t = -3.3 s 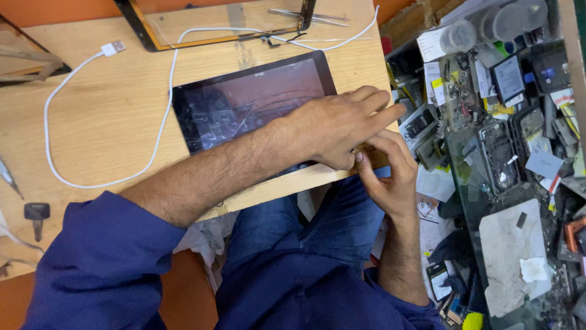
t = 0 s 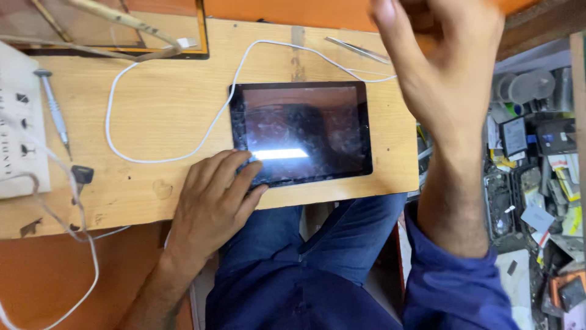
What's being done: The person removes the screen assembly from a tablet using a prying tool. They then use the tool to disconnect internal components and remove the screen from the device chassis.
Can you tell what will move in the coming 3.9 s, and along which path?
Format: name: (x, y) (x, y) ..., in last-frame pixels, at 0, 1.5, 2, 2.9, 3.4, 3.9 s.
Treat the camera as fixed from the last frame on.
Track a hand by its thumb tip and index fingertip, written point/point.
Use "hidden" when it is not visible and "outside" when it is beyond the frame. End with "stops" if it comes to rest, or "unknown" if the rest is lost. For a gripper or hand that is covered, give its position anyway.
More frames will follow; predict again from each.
left hand: (263, 190)/(255, 164) (255, 156)/(238, 132) (228, 71)/(211, 57) (222, 136)/(217, 119) (219, 158)/(218, 148) (245, 175)/(231, 154)

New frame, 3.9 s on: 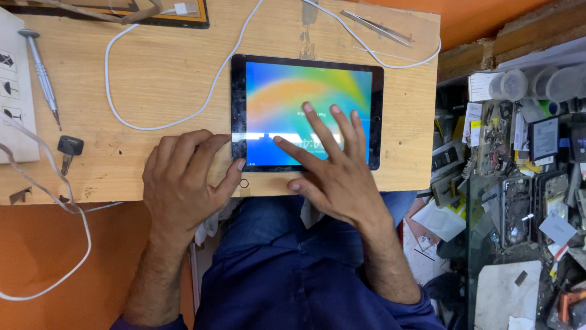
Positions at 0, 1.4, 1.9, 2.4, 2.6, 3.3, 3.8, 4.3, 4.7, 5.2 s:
black-framed tablet front glass: (307, 115) (307, 115) (307, 115) (307, 115) (307, 115) (307, 115) (307, 115) (307, 115) (308, 117) (309, 101)
left hand: (239, 161)/(225, 137) (226, 151)/(224, 133) (253, 53)/(231, 58) (249, 41)/(232, 64) (285, 69)/(266, 54) (389, 51)/(371, 46) (391, 73)/(368, 46) (398, 70)/(374, 47) (307, 191)/(309, 136) (248, 150)/(229, 100)
right hand: (301, 169)/(295, 131) (343, 114)/(347, 93) (354, 174)/(390, 141) (359, 171)/(390, 142) (396, 164)/(401, 150) (408, 162)/(388, 146) (411, 158)/(387, 143) (377, 178)/(390, 147) (375, 175)/(384, 156) (398, 147)/(409, 133)

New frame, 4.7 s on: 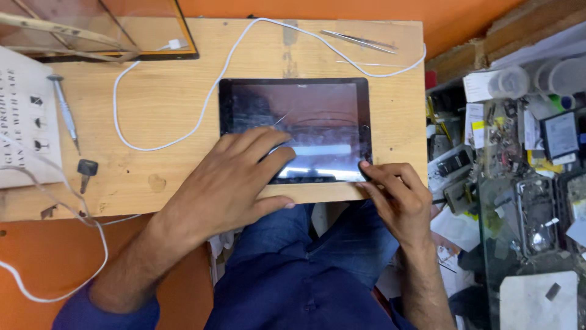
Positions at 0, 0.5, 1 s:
black-framed tablet front glass: (296, 130) (286, 116) (289, 27)
left hand: (287, 200)/(284, 147) (223, 164)/(202, 121) (217, 135)/(179, 97)
right hand: (361, 182)/(366, 162) (373, 153)/(381, 139) outside/(396, 1)

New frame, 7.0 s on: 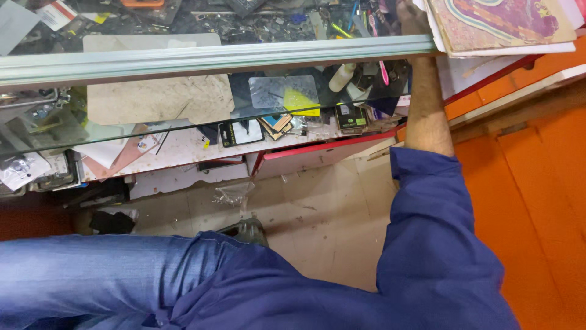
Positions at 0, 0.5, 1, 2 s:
right hand: (399, 3)/(394, 10) (382, 50)/(384, 49) unknown

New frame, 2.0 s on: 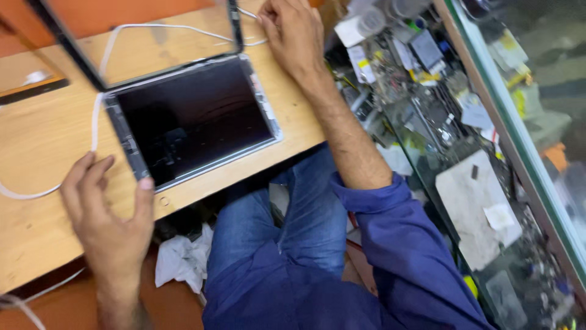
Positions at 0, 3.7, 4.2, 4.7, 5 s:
right hand: (260, 21)/(269, 19) outside outside outside (496, 270)/(485, 269)

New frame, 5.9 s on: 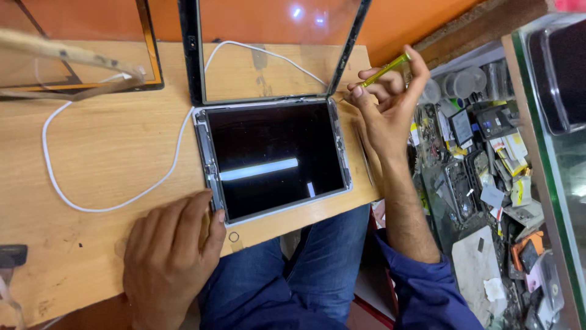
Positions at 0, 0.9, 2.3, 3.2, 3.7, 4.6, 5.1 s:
yellow-green screwdriver: (376, 75) (377, 82) (368, 83) (365, 85) (390, 99) (389, 170) (391, 179)
left hand: (216, 210)/(203, 193) (222, 199)/(219, 188) (220, 198)/(214, 191) (216, 199)/(211, 192) (318, 184)/(307, 171) (172, 190)/(169, 182) (132, 167)/(127, 153)
right hand: (357, 90)/(405, 53) (361, 93)/(404, 59) (368, 86)/(371, 68) (373, 81)/(373, 62) (382, 102)/(418, 68) (382, 169)/(418, 157) (386, 181)/(421, 168)

